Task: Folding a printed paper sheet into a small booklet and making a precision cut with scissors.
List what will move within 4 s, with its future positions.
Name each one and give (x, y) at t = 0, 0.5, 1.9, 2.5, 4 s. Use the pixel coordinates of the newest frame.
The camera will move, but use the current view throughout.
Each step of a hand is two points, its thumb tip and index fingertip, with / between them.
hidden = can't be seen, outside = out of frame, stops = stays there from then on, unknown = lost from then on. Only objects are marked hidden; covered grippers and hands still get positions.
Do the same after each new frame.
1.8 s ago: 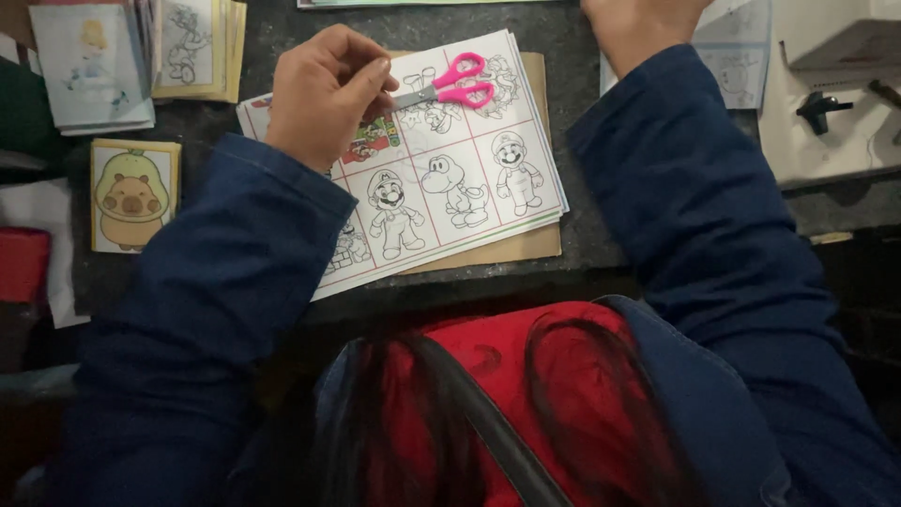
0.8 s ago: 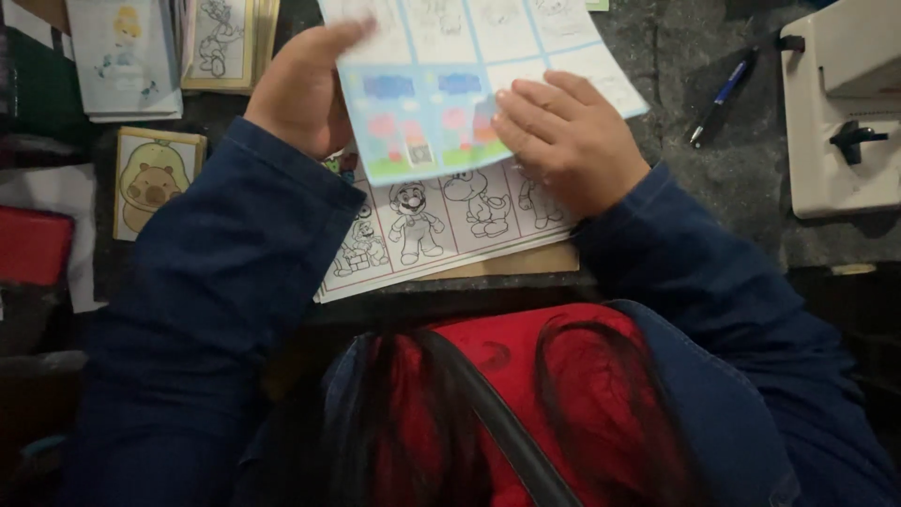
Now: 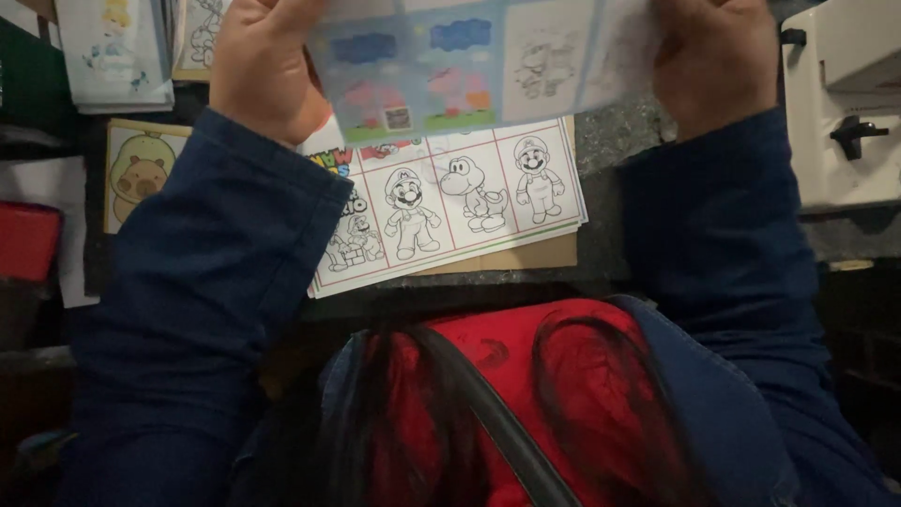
blue Peppa Pig printed sheet: (496, 42) (470, 87) (458, 76) (461, 71) (464, 66)
left hand: outside (370, 35)/(394, 24) (406, 58)/(404, 29) (409, 62)/(415, 31) (403, 66)/(406, 39)
right hand: (656, 16)/(643, 15) (535, 9)/(501, 3) (495, 83)/(497, 16) (499, 76)/(500, 10) (507, 78)/(507, 38)

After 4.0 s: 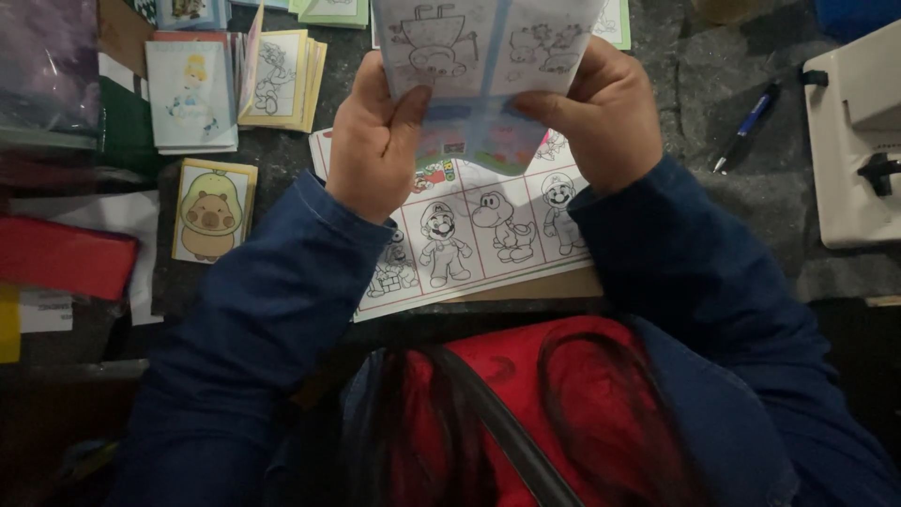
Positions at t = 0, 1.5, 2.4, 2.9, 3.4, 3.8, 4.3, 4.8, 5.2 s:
pink-handled scissors: hidden hidden hidden (543, 101) (628, 105) stops
blue Peppa Pig printed sheet: (480, 93) (498, 102) (448, 85) (432, 89) (441, 138) (443, 134) (445, 134) (453, 113) (499, 120)
left hand: (424, 93)/(427, 69) (435, 95)/(451, 65) (388, 59)/(394, 43) (379, 62)/(389, 46) (411, 109)/(423, 95) (410, 107)/(421, 99) (410, 105)/(421, 97) (411, 86)/(426, 71) (434, 104)/(449, 89)
right hand: (522, 103)/(522, 66) (634, 22)/(626, 30) (515, 83)/(512, 98) (537, 113)/(538, 96) (474, 178)/(486, 96) (479, 194)/(501, 100) (517, 280)/(479, 232) (544, 122)/(547, 85) (555, 110)/(565, 96)

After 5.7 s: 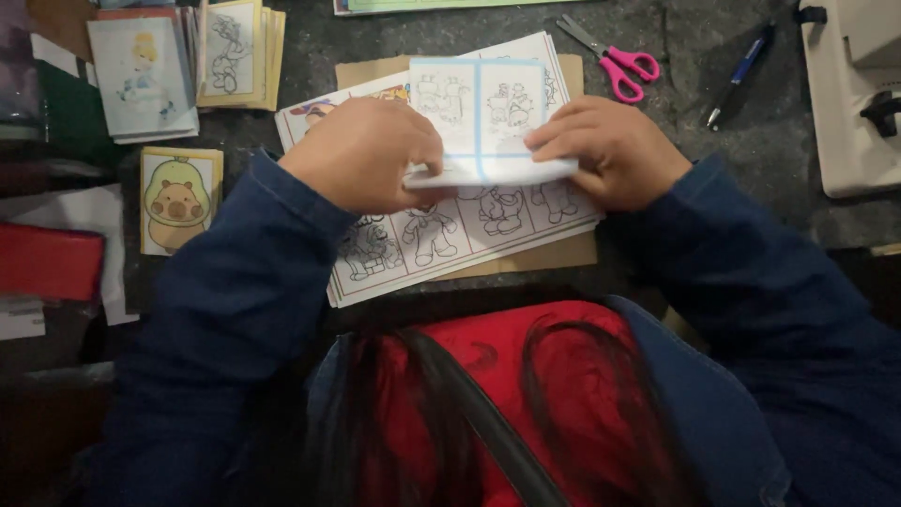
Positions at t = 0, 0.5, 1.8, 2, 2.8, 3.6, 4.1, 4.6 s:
blue Peppa Pig printed sheet: (480, 130) (487, 107) (481, 114) (480, 113) (478, 122) (481, 159) (482, 168) (480, 172)
left hand: (446, 188)/(428, 168) (449, 115)/(423, 70) (492, 171)/(508, 119) (486, 164)/(509, 121) (484, 153)/(464, 75) (483, 164)/(443, 123) (483, 161)/(449, 121) (476, 166)/(462, 121)
right hand: (556, 175)/(540, 155) (545, 129)/(558, 75) (536, 135)/(554, 87) (535, 136)/(554, 86) (528, 145)/(541, 100) (522, 149)/(539, 120) (532, 145)/(539, 138) (532, 152)/(542, 129)

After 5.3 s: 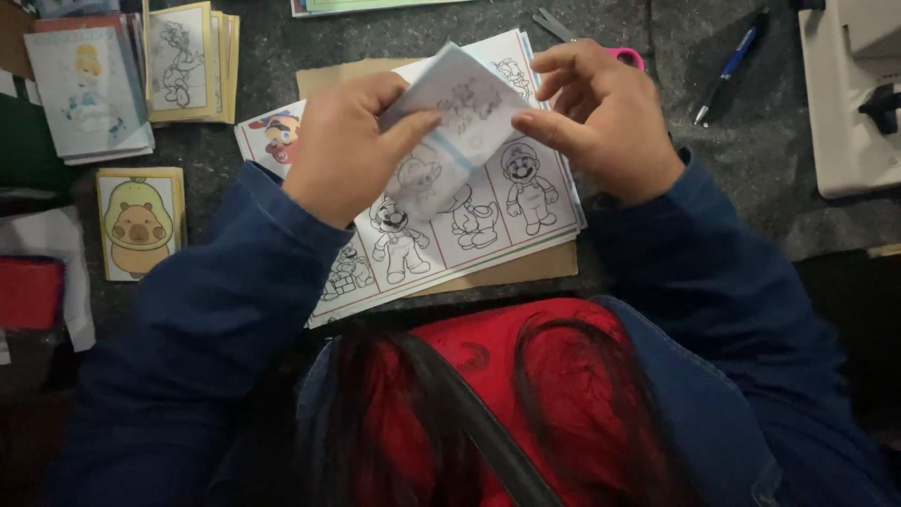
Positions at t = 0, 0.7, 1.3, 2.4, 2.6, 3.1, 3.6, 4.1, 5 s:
blue Peppa Pig printed sheet: (445, 137) (480, 146) (482, 162) (488, 132) (493, 130) (484, 98) (480, 99) (487, 107) (465, 106)
left hand: (438, 129)/(430, 119) (444, 125)/(450, 110) (455, 143)/(460, 124) (459, 141)/(460, 98) (459, 135)/(460, 94) (429, 117)/(443, 94) (424, 123)/(433, 95) (422, 129)/(431, 106) (414, 111)/(439, 102)
right hand: (518, 127)/(531, 76) (519, 149)/(522, 132) (507, 108)/(505, 97) (535, 68)/(521, 72) (535, 61)/(525, 67) (543, 106)/(566, 34) (543, 107)/(574, 78) (551, 120)/(575, 51) (518, 84)/(519, 68)

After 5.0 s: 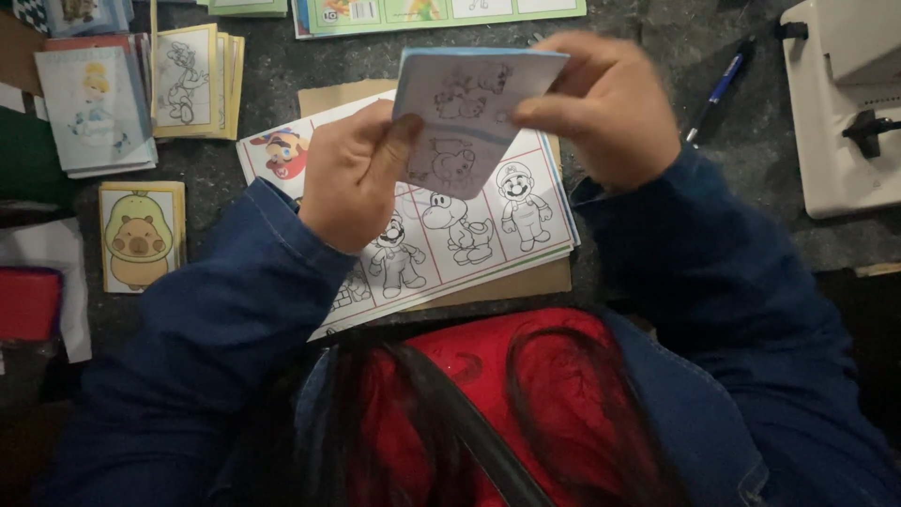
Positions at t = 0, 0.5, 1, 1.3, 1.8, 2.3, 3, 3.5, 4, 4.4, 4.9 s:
blue Peppa Pig printed sheet: (465, 123) (455, 110) (438, 95) (423, 82) (426, 87) (447, 117) (442, 123) (440, 123) (468, 91) (446, 116) (460, 64)
left hand: (416, 127)/(439, 119) (405, 108)/(431, 106) (391, 95)/(425, 96) (375, 81)/(412, 86) (374, 84)/(409, 85) (405, 109)/(421, 110) (407, 108)/(411, 124) (387, 88)/(385, 55) (411, 146)/(419, 90) (377, 89)/(394, 96) (360, 100)/(403, 48)
right hand: (515, 102)/(515, 87) (502, 107)/(501, 108) (475, 130)/(466, 121) (468, 143)/(471, 146) (491, 123)/(511, 135) (529, 70)/(525, 90) (500, 111)/(498, 57) (513, 93)/(523, 95) (566, 34)/(561, 56) (537, 66)/(515, 56) (564, 27)/(541, 22)

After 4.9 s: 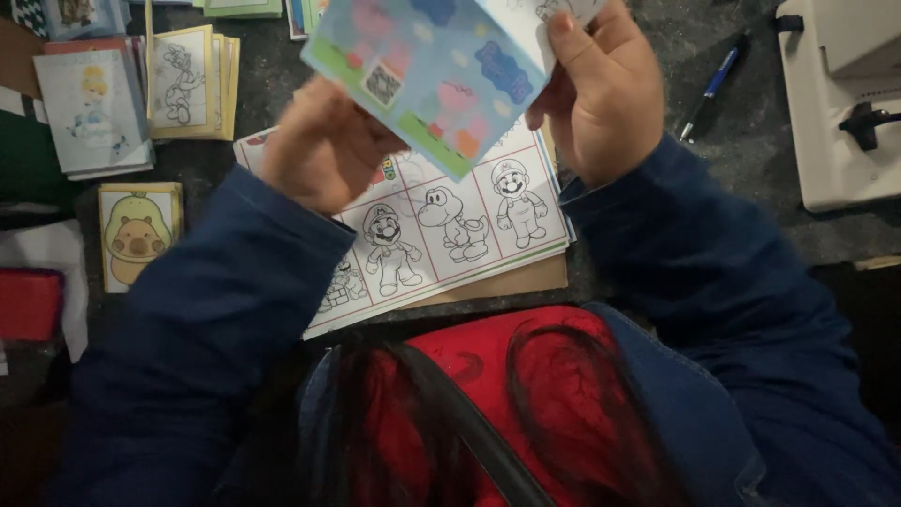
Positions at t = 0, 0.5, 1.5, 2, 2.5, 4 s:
pink-handled scissors: (584, 76) (584, 76) (587, 74) (551, 64) (477, 204) (477, 140)
blue Peppa Pig printed sheet: (458, 59) (417, 56) (354, 86) (357, 74) (348, 74) (364, 127)
left hand: (357, 96)/(401, 43) (363, 76)/(378, 79) (320, 71)/(334, 46) (283, 57)/(327, 20) (261, 56)/(310, 12) (252, 82)/(314, 72)
right hand: (563, 22)/(539, 17) (558, 42)/(546, 43) (598, 94)/(601, 58) (557, 94)/(536, 53) (513, 245)/(477, 213) (521, 164)/(480, 103)

